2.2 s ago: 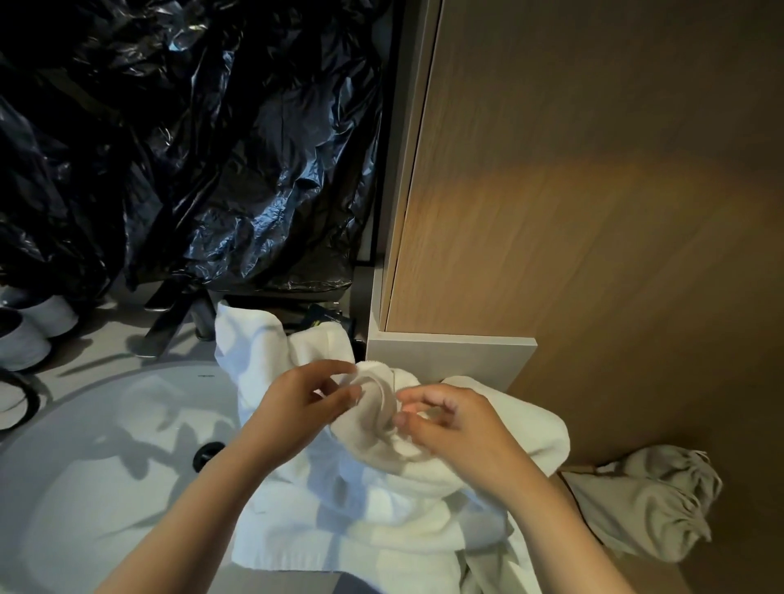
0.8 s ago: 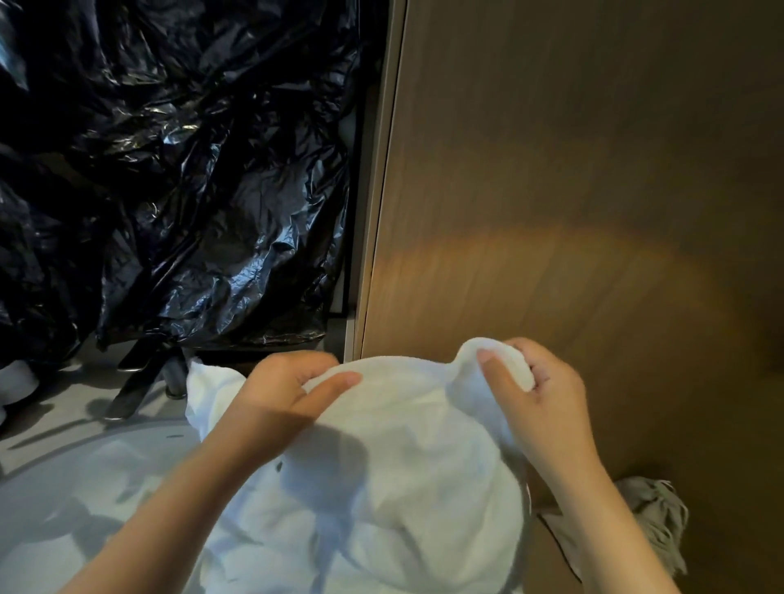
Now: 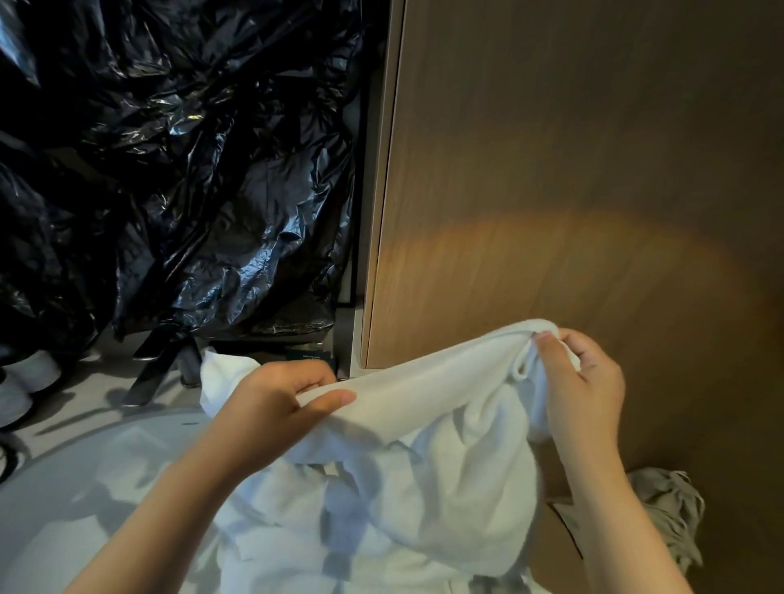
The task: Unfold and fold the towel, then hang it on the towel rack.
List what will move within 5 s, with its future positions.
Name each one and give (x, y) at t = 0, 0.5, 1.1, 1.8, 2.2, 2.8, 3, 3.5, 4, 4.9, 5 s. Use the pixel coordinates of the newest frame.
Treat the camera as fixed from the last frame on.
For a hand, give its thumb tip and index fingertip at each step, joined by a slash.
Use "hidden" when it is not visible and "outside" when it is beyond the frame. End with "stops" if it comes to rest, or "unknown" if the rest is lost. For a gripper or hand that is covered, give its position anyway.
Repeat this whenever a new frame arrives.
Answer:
white hand towel: (435, 443) (427, 449) (434, 473) (442, 490) (450, 492) (447, 487) (447, 496) (439, 467) (406, 473) (409, 450) (423, 442)
left hand: (350, 392)/(321, 410) (349, 358)/(341, 359) (394, 368)/(397, 384) (420, 408)/(427, 351) (396, 370)/(395, 385) (416, 394)/(410, 354) (439, 416)/(439, 404) (380, 418)/(340, 387) (322, 445)/(313, 431) (370, 332)/(367, 326) (396, 303)/(406, 300)
right hand: (541, 337)/(535, 361) (477, 374)/(471, 350) (458, 380)/(454, 388) (464, 384)/(468, 406) (467, 399)/(473, 416) (491, 403)/(485, 419) (473, 406)/(470, 416) (521, 386)/(512, 363) (471, 432)/(454, 384) (446, 348)/(450, 368) (450, 322)/(454, 335)

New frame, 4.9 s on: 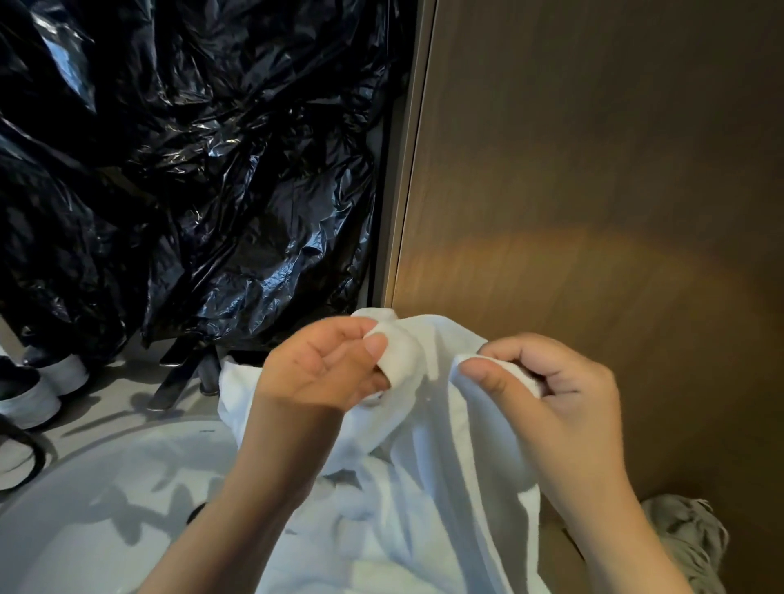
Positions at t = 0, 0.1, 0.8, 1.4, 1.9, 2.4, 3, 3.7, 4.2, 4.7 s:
white hand towel: (429, 456) (443, 447) (453, 450) (447, 461) (430, 440) (400, 369) (374, 373) (370, 370) (405, 279) (393, 272)
left hand: (392, 342)/(389, 337) (419, 316)/(427, 313) (433, 350)/(445, 334) (433, 363)/(436, 342) (420, 325)/(422, 305) (356, 165)/(361, 146) (320, 187)/(324, 176) (270, 214)/(275, 201) (240, 104)/(246, 91) (249, 91)/(259, 72)
right hand: (465, 358)/(469, 378) (471, 334)/(473, 347) (459, 344)/(459, 359) (452, 346)/(447, 350) (453, 320)/(446, 350) (469, 285)/(460, 308) (508, 338)/(501, 357) (552, 322)/(547, 336) (619, 152)/(605, 161) (629, 133)/(632, 154)

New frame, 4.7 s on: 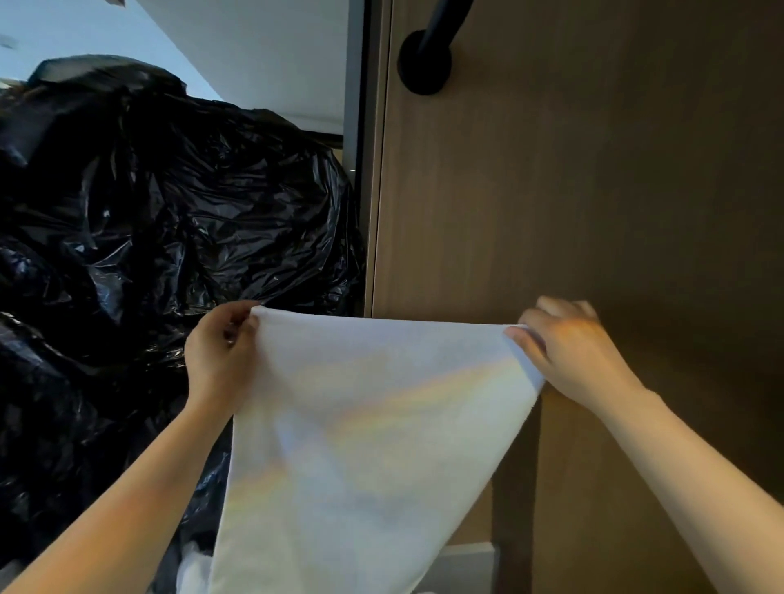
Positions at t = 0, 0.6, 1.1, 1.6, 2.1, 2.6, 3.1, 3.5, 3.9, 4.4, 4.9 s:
white hand towel: (358, 447) (368, 524) (398, 579) outside outside (415, 593) (408, 585) (393, 566) (397, 526) (418, 501) (421, 501)
left hand: (248, 317)/(256, 304) (355, 383)/(356, 371) (404, 463)/(399, 459) (412, 556)/(409, 537) outside outside (300, 592)/outside (262, 520)/(254, 545) (262, 441)/(266, 467) (269, 390)/(271, 389) (275, 375)/(264, 416)
right hand: (515, 330)/(523, 340) (442, 407)/(440, 382) (428, 482)/(418, 483) (426, 522)/(418, 542) (430, 519)/(426, 542) (484, 468)/(480, 499) (491, 466)/(484, 489) (496, 438)/(492, 465) (523, 389)/(513, 400) (563, 354)/(550, 369) (575, 368)/(557, 397)

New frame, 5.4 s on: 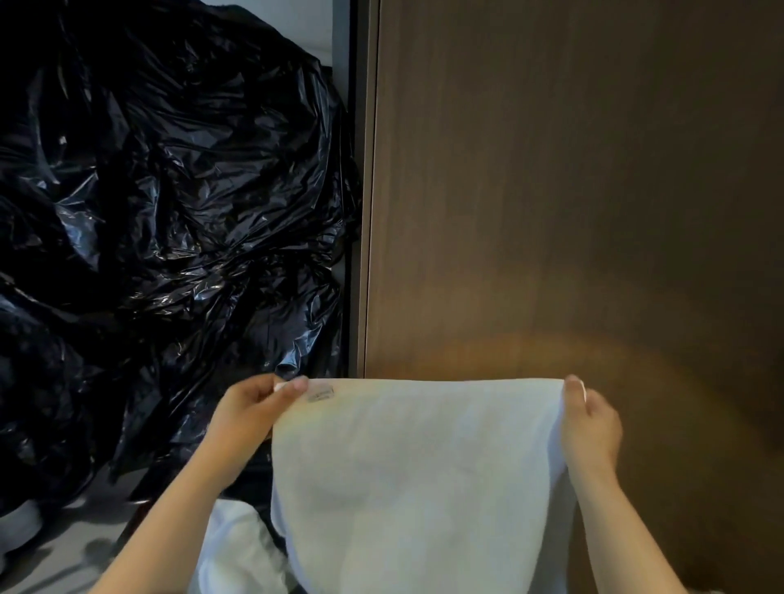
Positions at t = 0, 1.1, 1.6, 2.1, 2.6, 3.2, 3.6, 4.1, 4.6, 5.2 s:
white hand towel: (423, 490) (416, 535) (431, 564) (432, 568) (428, 537) (460, 458) (455, 489) stops
left hand: (305, 381)/(290, 408) (382, 451)/(383, 442) (409, 481)/(413, 467) (416, 489)/(410, 477) (379, 511)/(381, 519) (365, 413)/(357, 366) (382, 480)/(374, 451) (357, 415)/(365, 443) (350, 426)/(359, 424) (334, 423)/(330, 425)
right hand: (574, 377)/(561, 409) (460, 437)/(450, 427) (436, 461)/(427, 466) (442, 445)/(430, 456) (477, 417)/(462, 425) (526, 326)/(509, 336) (511, 339)/(497, 350) (509, 347)/(492, 356) (524, 359)/(508, 369) (547, 344)/(532, 354)

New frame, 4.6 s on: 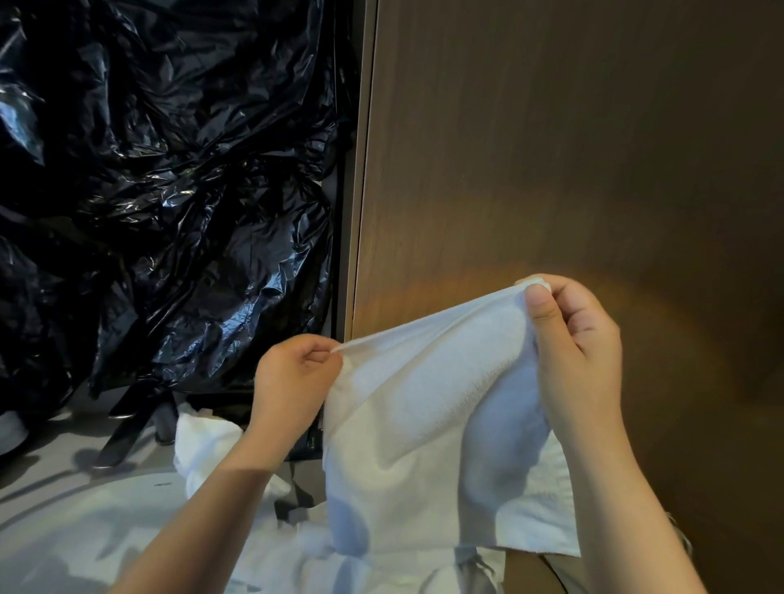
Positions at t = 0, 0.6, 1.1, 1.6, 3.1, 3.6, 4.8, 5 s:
white hand towel: (443, 423) (443, 418) (441, 428) (450, 427) (428, 407) (400, 331) (403, 362) (404, 367)
left hand: (338, 352)/(347, 350) (320, 347)/(316, 349) (326, 406)/(308, 422) (293, 407)/(293, 411) (282, 311)/(252, 333) (230, 175)/(236, 176) (227, 212)/(235, 198) (232, 209)/(237, 200)
right hand: (536, 284)/(515, 296) (558, 273)/(541, 283) (552, 270)/(533, 283) (570, 280)/(549, 288) (576, 272)/(558, 280) (623, 180)/(604, 192) (614, 215)/(594, 228) (638, 227)/(614, 238)

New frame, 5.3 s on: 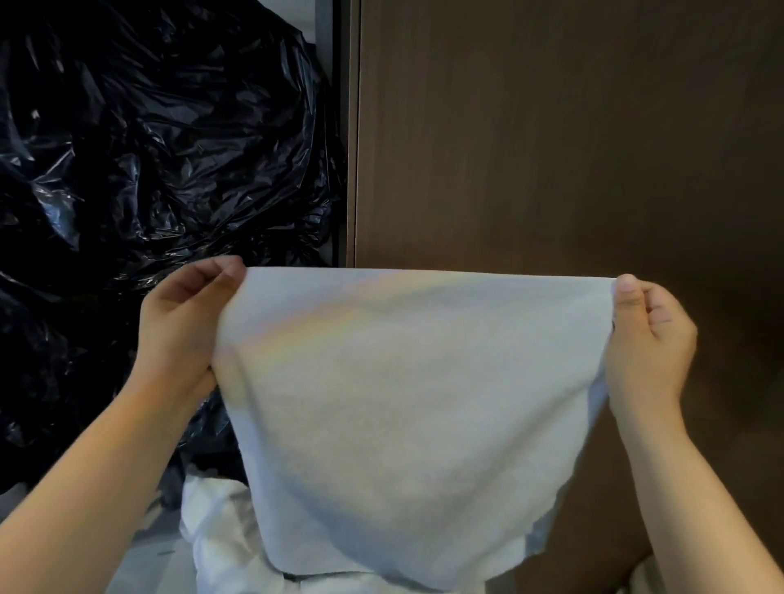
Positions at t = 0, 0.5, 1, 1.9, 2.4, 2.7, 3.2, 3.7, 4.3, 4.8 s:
white hand towel: (410, 416) (399, 483) (400, 466) (399, 497) (385, 480) (384, 489) (400, 501) (411, 499) (400, 493) (389, 520)
left hand: (237, 262)/(240, 263) (276, 343)/(274, 348) (265, 314)/(268, 328) (385, 375)/(390, 354) (371, 331)/(370, 348) (382, 343)/(381, 352) (386, 407)/(361, 428) (322, 399)/(287, 409) (392, 365)/(402, 364) (396, 390)/(404, 374)
right hand: (632, 277)/(600, 296) (555, 337)/(547, 345) (568, 320)/(557, 328) (450, 352)/(439, 357) (436, 398)/(430, 398) (466, 406)/(473, 421) (500, 359)/(490, 379) (549, 350)/(546, 385) (466, 365)/(460, 373) (418, 396)/(406, 395)

